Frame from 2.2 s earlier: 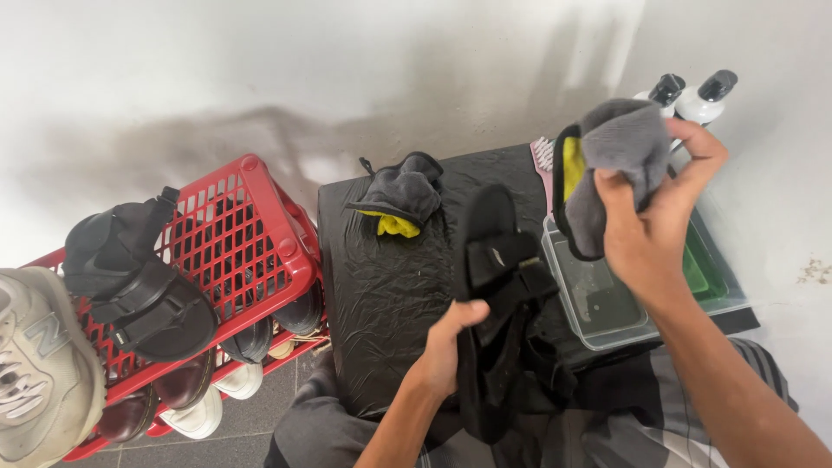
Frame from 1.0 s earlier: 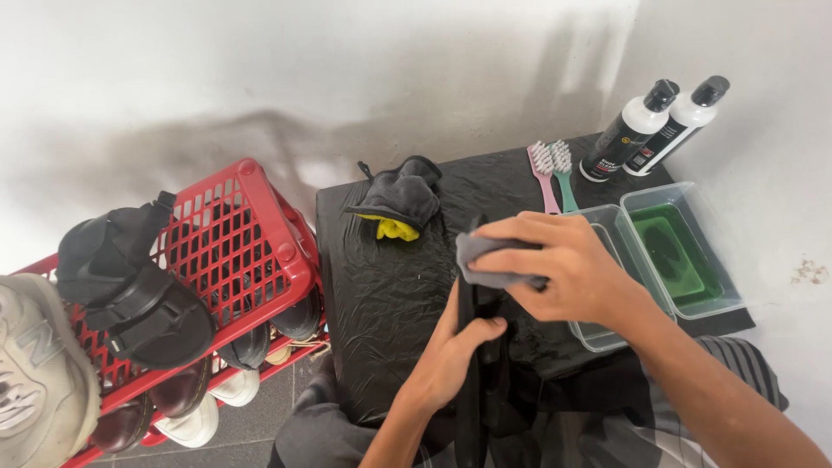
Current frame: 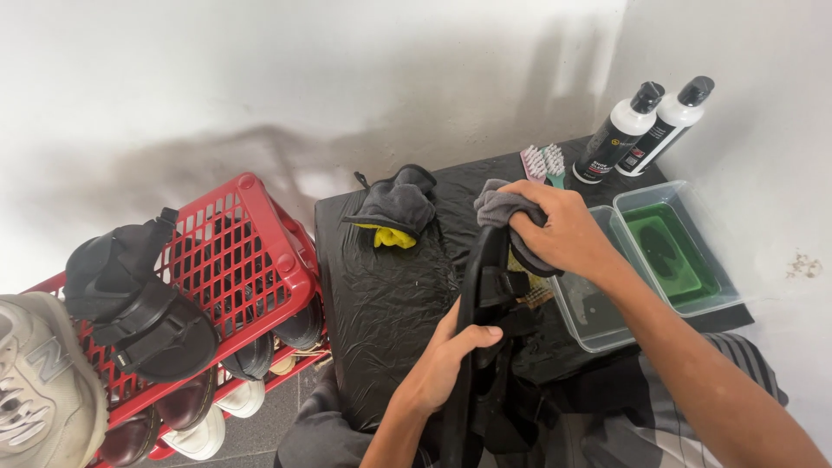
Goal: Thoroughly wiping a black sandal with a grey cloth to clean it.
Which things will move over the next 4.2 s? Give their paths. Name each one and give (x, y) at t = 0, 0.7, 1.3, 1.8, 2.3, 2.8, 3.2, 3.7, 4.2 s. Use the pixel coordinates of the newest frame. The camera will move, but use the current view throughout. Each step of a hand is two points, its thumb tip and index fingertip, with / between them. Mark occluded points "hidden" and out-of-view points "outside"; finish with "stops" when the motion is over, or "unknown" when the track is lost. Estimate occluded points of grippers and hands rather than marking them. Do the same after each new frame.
black strap sandal: (481, 351) (483, 325) (462, 313) (469, 309) (416, 294) (390, 281) (374, 269) (385, 273) (393, 268)
grey and yellow microfiber cloth: (514, 221) (526, 220) (523, 230) (508, 216) (490, 279) (481, 282) (479, 290) (475, 361) (457, 354)
left hand: (496, 327)/(510, 294) (456, 321)/(477, 299) (407, 290)/(425, 290) (415, 269)/(437, 270) (358, 259)/(392, 258) (312, 255)/(363, 228) (314, 261)/(359, 231) (326, 267)/(383, 232) (343, 263)/(408, 234)
right hand: (516, 212)/(495, 198) (519, 214)/(504, 203) (517, 228)/(509, 212) (502, 217)/(485, 204) (478, 312)/(467, 285) (488, 388)/(450, 268) (448, 359)/(448, 278) (483, 363)/(466, 343) (464, 362)/(446, 337)

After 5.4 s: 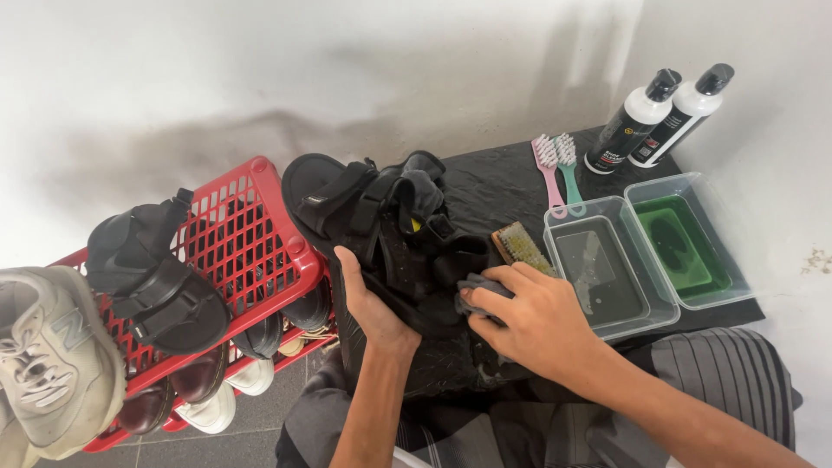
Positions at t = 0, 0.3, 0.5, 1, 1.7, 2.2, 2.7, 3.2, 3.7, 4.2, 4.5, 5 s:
black strap sandal: (386, 247) (394, 244) (387, 247) (387, 247) (386, 239) (377, 245) (387, 246) (375, 242) (387, 247) (363, 237) (396, 245) (455, 265)
grey and yellow microfiber cloth: (481, 296) (459, 309) (476, 288) (463, 318) (487, 295) (488, 305) (455, 339) (448, 328) (496, 287) (485, 347) (452, 218) (436, 208)
left hand: (339, 249)/(396, 212) (348, 250)/(412, 224) (337, 253)/(397, 216) (330, 249)/(391, 214) (333, 243)/(388, 206) (316, 248)/(366, 209) (349, 246)/(404, 222) (346, 245)/(388, 215) (330, 248)/(376, 213) (319, 236)/(366, 201) (397, 256)/(378, 206) (469, 286)/(422, 212)
right hand: (478, 298)/(473, 301) (446, 324)/(437, 316) (471, 306)/(470, 308) (462, 349)/(433, 315) (491, 303)/(463, 299) (488, 306)/(467, 324) (440, 344)/(439, 333) (441, 337)/(451, 350) (476, 250)/(465, 231) (468, 326)/(463, 301) (462, 230)/(432, 191) (457, 199)/(414, 195)

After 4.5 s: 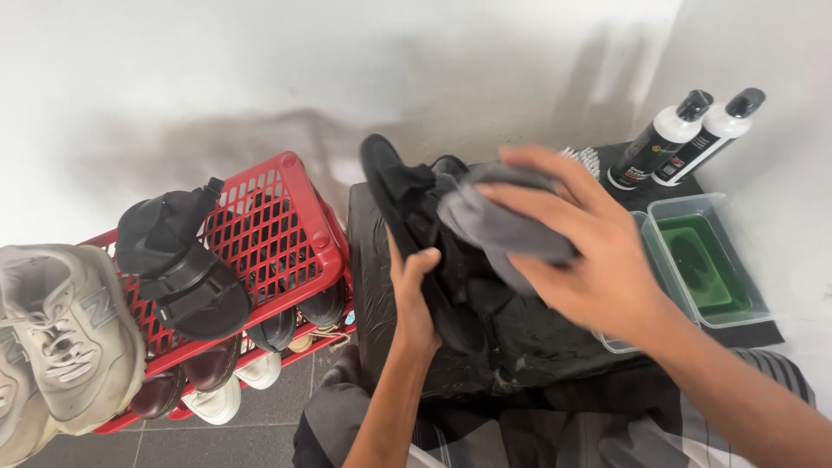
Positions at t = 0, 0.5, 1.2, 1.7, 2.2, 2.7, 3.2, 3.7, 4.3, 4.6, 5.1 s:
black strap sandal: (432, 244) (489, 269) (500, 283) (504, 282) (522, 289) (512, 287) (525, 302) (512, 298) (541, 317) (533, 310) (546, 323)
grey and yellow microfiber cloth: (504, 221) (479, 211) (510, 174) (538, 170) (562, 189) (568, 195) (568, 184) (577, 211) (578, 199) (552, 203) (587, 229)
left hand: (434, 255)/(416, 206) (506, 290)/(457, 215) (512, 287)/(509, 246) (504, 296)/(490, 305) (488, 315)/(502, 287) (485, 312)/(504, 294) (484, 312)/(499, 320) (475, 308)/(491, 316) (505, 316)/(507, 333) (498, 312)/(502, 329) (515, 329)/(538, 320)
right hand: (511, 233)/(488, 192) (499, 204)/(461, 196) (532, 190)/(492, 174) (532, 159)/(512, 147) (549, 185)/(530, 169) (558, 193)/(548, 185) (585, 193)/(547, 185) (575, 217)/(551, 198) (556, 201)/(556, 165) (543, 216)/(545, 191) (561, 205)/(573, 198)

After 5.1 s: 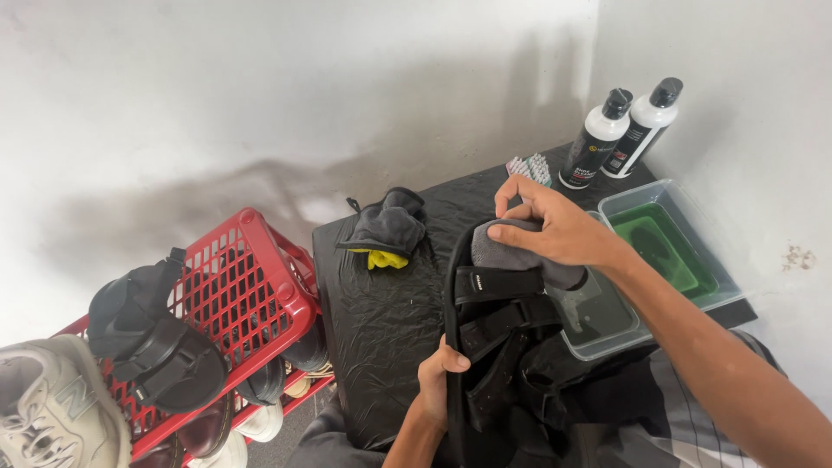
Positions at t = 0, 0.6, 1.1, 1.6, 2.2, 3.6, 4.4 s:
black strap sandal: (499, 348) (496, 341) (482, 331) (466, 323) (405, 301) (397, 296) (383, 294)
grey and yellow microfiber cloth: (520, 250) (488, 215) (510, 227) (512, 232) (547, 327) (529, 377) (505, 378)
left hand: (469, 360)/(493, 345) (460, 342)/(462, 363) (445, 346)/(442, 362) (432, 340)/(486, 317) (385, 330)/(426, 271) (381, 329)/(420, 273) (373, 328)/(403, 285)
right hand: (491, 231)/(503, 221) (486, 214)/(479, 193) (493, 232)/(476, 203) (495, 236)/(478, 204) (535, 338)/(495, 317) (512, 389)/(465, 375) (492, 363)/(442, 346)

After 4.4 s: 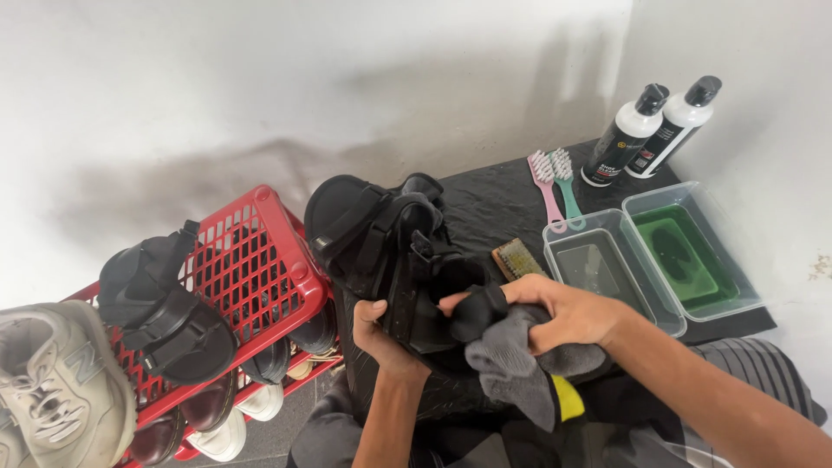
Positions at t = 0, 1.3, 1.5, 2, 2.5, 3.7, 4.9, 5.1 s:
black strap sandal: (403, 276) (411, 257) (408, 256) (420, 250) (425, 255) (477, 271) (471, 276) (493, 284)
grey and yellow microfiber cloth: (530, 364) (468, 284) (468, 284) (468, 283) (482, 307) (529, 194) (541, 216) (545, 208)
left hand: (391, 309)/(423, 268) (402, 273)/(433, 241) (398, 267)/(430, 243) (409, 257)/(442, 256) (407, 266)/(438, 267) (454, 280)/(455, 276) (465, 266)/(447, 240) (482, 275)/(467, 240)
right hand: (517, 348)/(466, 329) (475, 281)/(462, 260) (472, 281)/(461, 270) (472, 284)/(472, 260) (470, 308)/(471, 301) (549, 189)/(544, 151) (555, 220)/(545, 181) (545, 202)/(549, 164)

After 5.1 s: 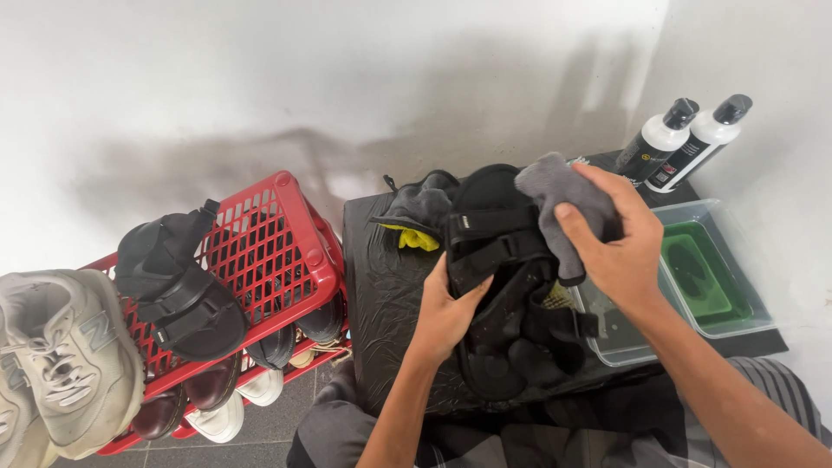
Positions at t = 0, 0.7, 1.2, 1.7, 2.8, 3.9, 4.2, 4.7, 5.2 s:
black strap sandal: (507, 283) (517, 324) (520, 313) (523, 315) (509, 310) (511, 320) (494, 301) (450, 276) (478, 289)
grey and yellow microfiber cloth: (567, 211) (538, 239) (562, 216) (539, 214) (562, 234) (567, 230) (543, 231) (524, 284) (542, 251)
left hand: (497, 274)/(484, 239) (506, 298)/(509, 269) (486, 281)/(495, 265) (490, 282)/(498, 265) (470, 279)/(479, 258) (486, 291)/(493, 270) (452, 276)/(461, 260) (404, 243)/(429, 243) (442, 246)/(453, 256)
right hand: (567, 205)/(575, 167) (543, 212)/(531, 228) (543, 207)/(540, 187) (528, 212)/(526, 199) (544, 209)/(531, 191) (544, 213)/(544, 194) (537, 229)/(523, 190) (513, 285)/(497, 245) (542, 244)/(535, 218)

